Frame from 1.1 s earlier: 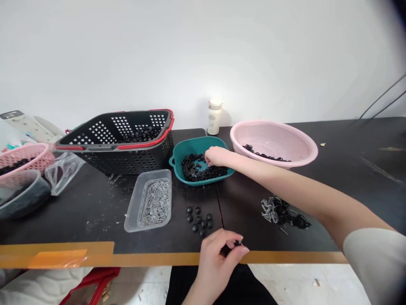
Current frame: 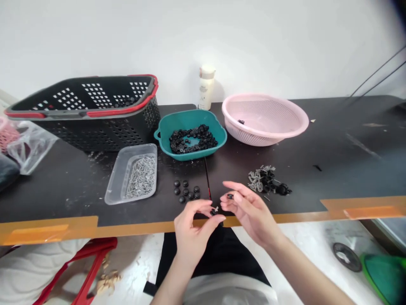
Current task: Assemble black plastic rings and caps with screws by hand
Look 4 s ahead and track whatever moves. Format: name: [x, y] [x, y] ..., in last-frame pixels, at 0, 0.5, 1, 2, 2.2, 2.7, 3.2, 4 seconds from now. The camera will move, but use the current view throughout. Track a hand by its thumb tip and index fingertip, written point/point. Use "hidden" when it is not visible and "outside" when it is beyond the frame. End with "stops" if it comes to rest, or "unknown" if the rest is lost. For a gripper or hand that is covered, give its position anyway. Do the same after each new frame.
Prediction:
black plastic cap with screw: [214, 211] [212, 208] [211, 211] [230, 213] [230, 212] [228, 216] [228, 221] [228, 232]
black plastic ring: [230, 197] [232, 164] [232, 123] [249, 205] [238, 211] [234, 215] [233, 221] [223, 226]
left hand: [220, 214]/[212, 204] [215, 208]/[214, 204] [214, 211]/[218, 208] [233, 216]/[234, 212] [230, 216]/[233, 210] [234, 219]/[227, 218] [238, 225]/[225, 227] [250, 256]/[226, 218]
right hand: [234, 194]/[225, 189] [231, 166]/[228, 161] [221, 128]/[216, 123] [251, 212]/[244, 203] [240, 218]/[232, 206] [236, 225]/[233, 210] [234, 233]/[236, 215] [231, 235]/[221, 224]

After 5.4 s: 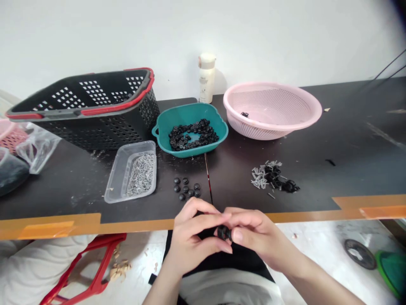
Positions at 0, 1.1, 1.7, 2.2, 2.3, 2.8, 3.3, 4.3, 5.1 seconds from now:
black plastic cap with screw: [227, 238] [224, 242] [231, 248] [228, 248] [229, 248] [231, 251] [224, 256] hidden hidden
black plastic ring: [223, 232] [228, 241] [239, 249] [235, 249] [236, 249] [236, 251] [228, 256] hidden hidden
left hand: [241, 256]/[232, 219] [240, 255]/[232, 231] [252, 278]/[240, 238] [248, 268]/[236, 235] [249, 270]/[236, 236] [253, 274]/[241, 238] [240, 265]/[231, 244] [179, 210]/[180, 204] [180, 216]/[182, 206]
right hand: [231, 235]/[222, 246] [228, 242]/[224, 257] [239, 257]/[225, 257] [236, 251]/[222, 256] [236, 252]/[221, 252] [238, 251]/[230, 256] [232, 263]/[230, 258] [209, 145]/[209, 143] [188, 136]/[184, 137]

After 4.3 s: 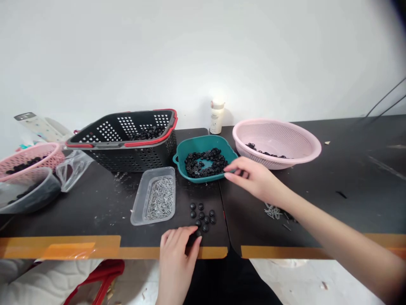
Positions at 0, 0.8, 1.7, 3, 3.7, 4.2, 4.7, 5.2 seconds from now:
black plastic cap: [198, 233] [203, 238] [247, 237] [248, 253] [274, 254] [258, 233] [251, 232] [243, 234]
small silver screw: hidden hidden [287, 226] [250, 251] [275, 247] [261, 231] [255, 230] [247, 232]
black plastic ring: hidden hidden hidden hidden hidden [289, 203] [289, 200] [244, 226]
left hand: [196, 237]/[197, 231] [202, 242]/[203, 232] [243, 231]/[248, 237] [255, 258]/[245, 252] [270, 242]/[265, 249] [257, 228]/[253, 231] [252, 229]/[246, 230] [244, 236]/[240, 228]
right hand: [226, 175]/[225, 173] [207, 165]/[202, 165] [291, 225]/[290, 228] [257, 254]/[254, 255] [283, 258]/[274, 232] [287, 208]/[282, 207] [290, 205]/[284, 200] [250, 225]/[238, 224]

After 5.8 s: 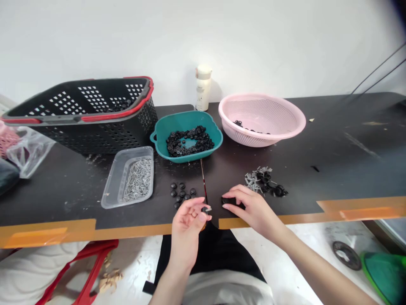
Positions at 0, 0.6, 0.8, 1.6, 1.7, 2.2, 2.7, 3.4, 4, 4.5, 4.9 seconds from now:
black plastic cap: [205, 210] [219, 224] [219, 224] [216, 223] [217, 223] [213, 234] [219, 250] [220, 249] [223, 242] [220, 253] [221, 260]
small silver screw: [209, 209] [222, 223] [222, 223] [221, 221] [221, 221] hidden hidden hidden hidden hidden hidden
black plastic ring: [227, 201] [228, 223] [227, 224] [228, 222] [226, 223] [219, 232] [217, 238] [214, 236] [218, 240] [225, 252] [226, 259]
left hand: [205, 210]/[204, 202] [222, 228]/[221, 223] [225, 229]/[222, 224] [221, 228]/[216, 222] [222, 229]/[217, 223] [230, 250]/[210, 227] [238, 282]/[216, 229] [227, 271]/[222, 223] [223, 240]/[222, 231] [236, 263]/[227, 246] [234, 271]/[228, 256]
right hand: [226, 204]/[223, 200] [229, 232]/[228, 220] [228, 233]/[226, 221] [227, 231]/[225, 216] [227, 231]/[224, 216] [220, 239]/[223, 224] [222, 252]/[220, 235] [223, 245]/[215, 223] [224, 248]/[222, 241] [227, 260]/[220, 254] [230, 272]/[221, 255]

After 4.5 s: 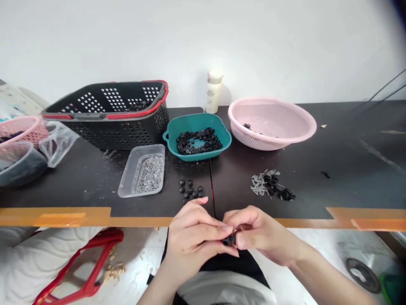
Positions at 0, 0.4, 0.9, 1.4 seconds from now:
black plastic cap: [227, 241] [228, 247] [224, 242] [222, 232]
black plastic ring: [232, 240] [232, 247] [228, 241] [225, 233]
left hand: [242, 250]/[234, 234] [240, 258]/[234, 244] [237, 253]/[231, 234] [237, 247]/[226, 229]
right hand: [234, 246]/[227, 242] [236, 258]/[228, 244] [232, 243]/[221, 242] [231, 231]/[215, 231]

